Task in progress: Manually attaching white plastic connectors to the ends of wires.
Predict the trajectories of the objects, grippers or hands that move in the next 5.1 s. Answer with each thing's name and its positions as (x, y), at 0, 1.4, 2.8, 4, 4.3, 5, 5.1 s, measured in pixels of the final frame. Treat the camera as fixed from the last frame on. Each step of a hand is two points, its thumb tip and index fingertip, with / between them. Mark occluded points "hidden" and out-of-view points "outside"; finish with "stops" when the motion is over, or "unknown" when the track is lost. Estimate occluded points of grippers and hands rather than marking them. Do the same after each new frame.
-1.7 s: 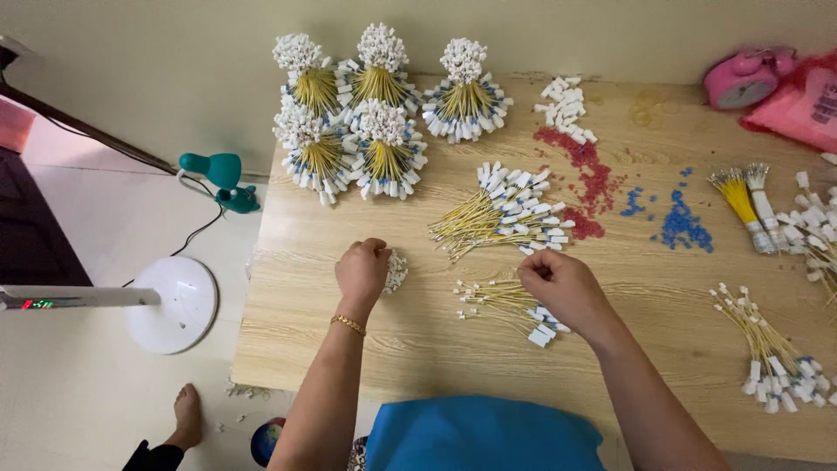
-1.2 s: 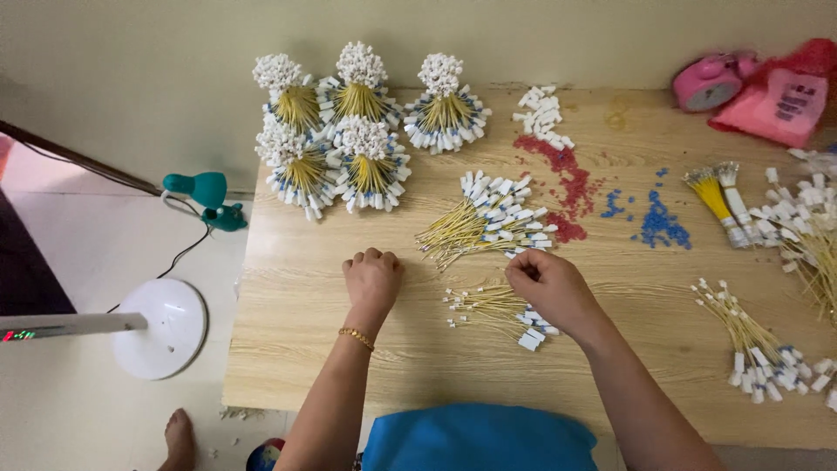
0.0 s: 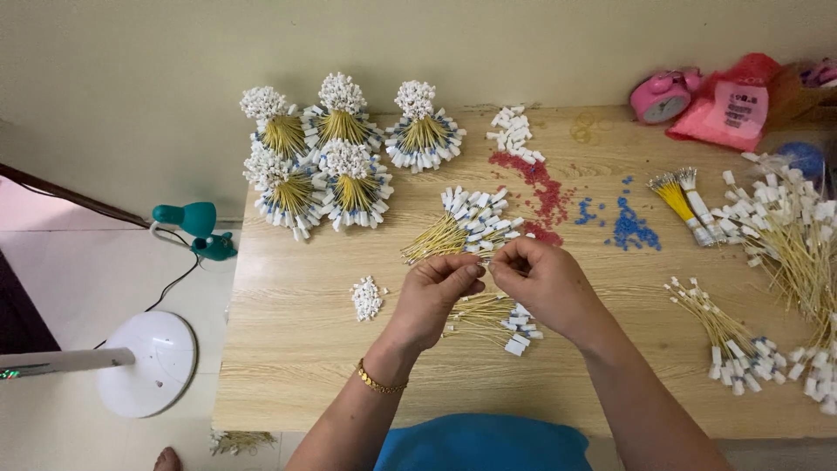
yellow wire with white plug: hidden hidden hidden hidden (457, 234) (478, 262) (476, 265)
left hand: (470, 269)/(477, 263) (467, 272)/(472, 260) (468, 277)/(468, 255) (439, 285)/(437, 277) (453, 241)/(444, 221) (468, 267)/(467, 269) (463, 264)/(468, 267)
right hand: (494, 271)/(497, 271) (490, 275)/(495, 276) (487, 282)/(500, 281) (468, 233)/(463, 227) (473, 235)/(469, 224) (485, 269)/(486, 254) (480, 271)/(483, 263)

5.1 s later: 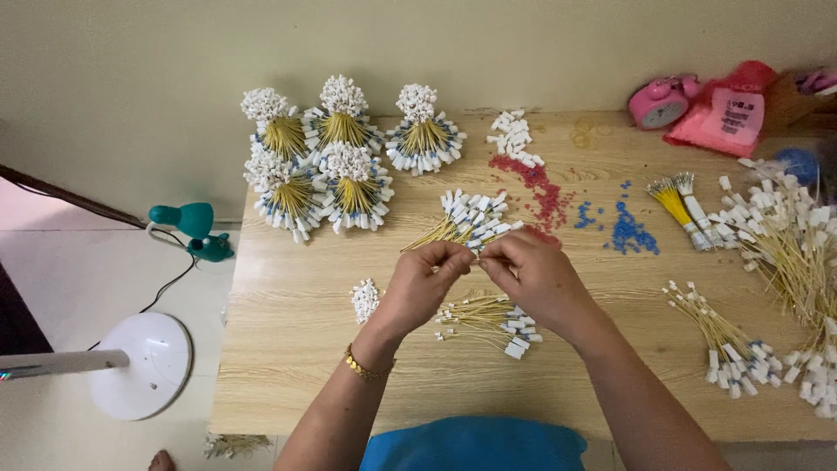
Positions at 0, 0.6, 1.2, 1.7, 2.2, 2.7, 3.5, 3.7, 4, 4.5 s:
yellow wire with white plug: (479, 259) (477, 259) (474, 260) (484, 282) (482, 273) (488, 262) (488, 258) (489, 259) (490, 257) (509, 265)
left hand: (466, 257)/(471, 261) (458, 259)/(465, 258) (460, 262)/(464, 261) (398, 278)/(394, 267) (402, 283)/(398, 283) (467, 265)/(472, 258) (469, 263)/(475, 263) (469, 263)/(476, 259) stops
right hand: (483, 265)/(486, 257) (485, 264)/(484, 265) (476, 266)/(477, 267) (486, 283)/(490, 285) (483, 275)/(487, 283) (492, 265)/(493, 272) (490, 261)/(488, 266) (490, 261)/(491, 266) (493, 260)/(494, 266) (493, 265)/(499, 269)

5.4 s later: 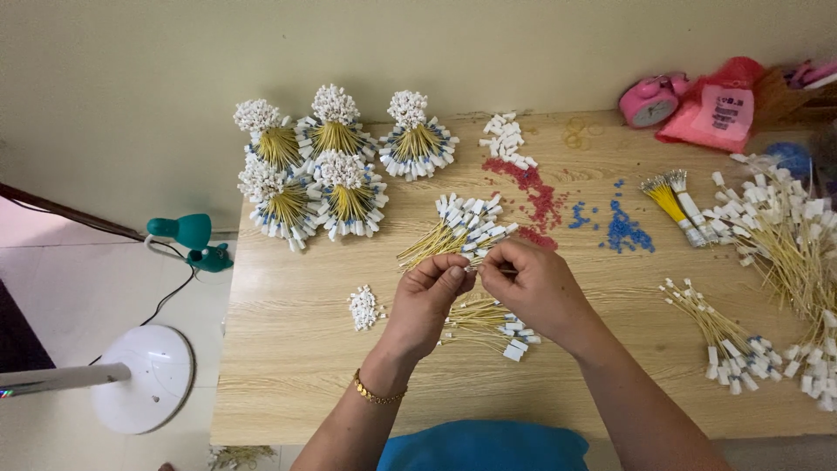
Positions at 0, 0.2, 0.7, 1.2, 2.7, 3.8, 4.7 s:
yellow wire with white plug: (500, 270) (500, 271) (490, 287) hidden hidden hidden hidden
yellow wire with white plug: hidden hidden hidden (453, 255) (468, 266) (463, 270) (476, 287)
left hand: (457, 269)/(464, 263) (460, 272)/(467, 265) (460, 287)/(465, 284) (436, 302)/(436, 298) (445, 267)/(458, 267) (443, 273)/(452, 273) (367, 290)/(360, 292)
right hand: (482, 273)/(491, 275) (482, 273)/(491, 275) (468, 288)/(479, 289) (465, 251)/(466, 246) (474, 272)/(476, 269) (468, 275)/(468, 274) (478, 291)/(480, 294)

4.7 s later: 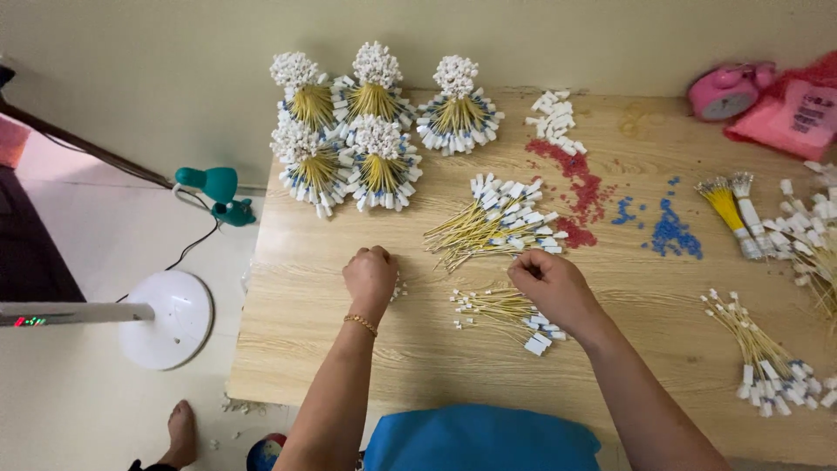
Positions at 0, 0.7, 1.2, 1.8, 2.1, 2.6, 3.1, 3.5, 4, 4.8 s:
yellow wire with white plug: (510, 267) (519, 257) (533, 260) (533, 262) (534, 263) (536, 263) (530, 266) (486, 287) hidden hidden
left hand: (393, 257)/(386, 258) (488, 249)/(494, 242) (489, 252)/(497, 244) (486, 255)/(496, 247) (488, 256)/(499, 246) (491, 256)/(499, 246) (497, 262)/(504, 255) (465, 293)/(467, 290) (457, 289)/(458, 282) (456, 250)/(448, 227)
right hand: (512, 272)/(513, 276) (523, 258)/(524, 262) (520, 265)/(525, 266) (518, 268)/(527, 264) (518, 268)/(528, 266) (520, 266)/(529, 264) (512, 268)/(519, 270) (494, 285)/(500, 288) (486, 248)/(488, 236) (487, 242)/(490, 230)

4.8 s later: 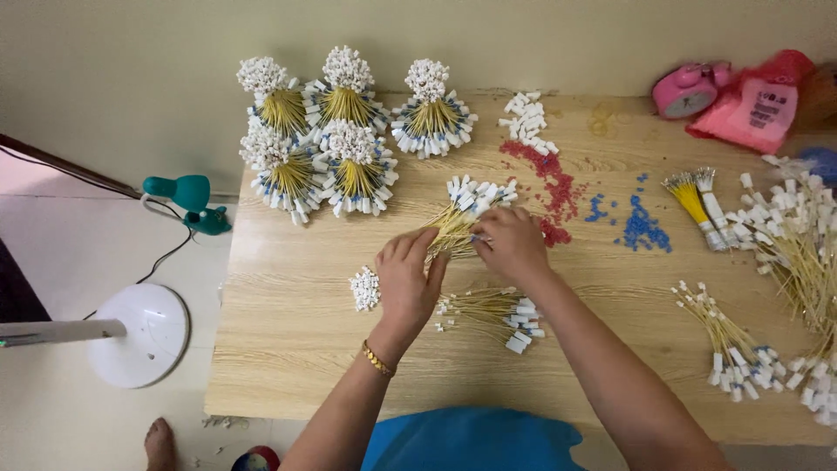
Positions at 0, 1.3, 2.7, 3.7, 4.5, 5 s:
yellow wire with white plug: (464, 238) (506, 247) (492, 257) (498, 274) (506, 264) (519, 270)
left hand: (444, 253)/(435, 230) (480, 249)/(484, 256) (474, 255)/(478, 257) (397, 285)/(393, 281) (472, 260)/(476, 249) (480, 262)/(487, 254)
right hand: (474, 243)/(477, 231) (506, 261)/(506, 237) (495, 261)/(495, 258) (498, 277)/(501, 282) (508, 274)/(509, 275) (509, 274)/(515, 271)

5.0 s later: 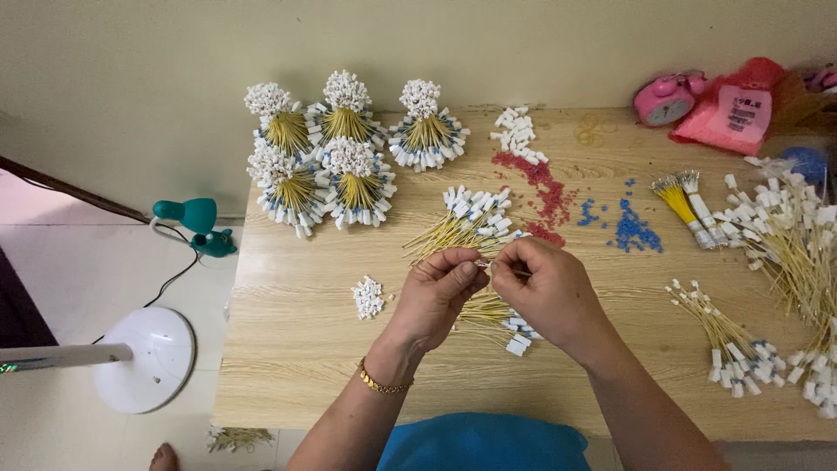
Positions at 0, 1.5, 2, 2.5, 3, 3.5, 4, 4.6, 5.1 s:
yellow wire with white plug: (505, 270) (513, 269) (490, 265) (495, 264) (497, 266) (490, 266) (490, 267) (495, 256) (493, 260)
right hand: (494, 273)/(500, 271) (491, 272)/(500, 269) (491, 269)/(494, 271) (497, 266)/(498, 272) (491, 269)/(492, 268) (495, 267)/(495, 270) (494, 267)/(497, 271) (492, 263)/(495, 252) (483, 268)/(492, 257)

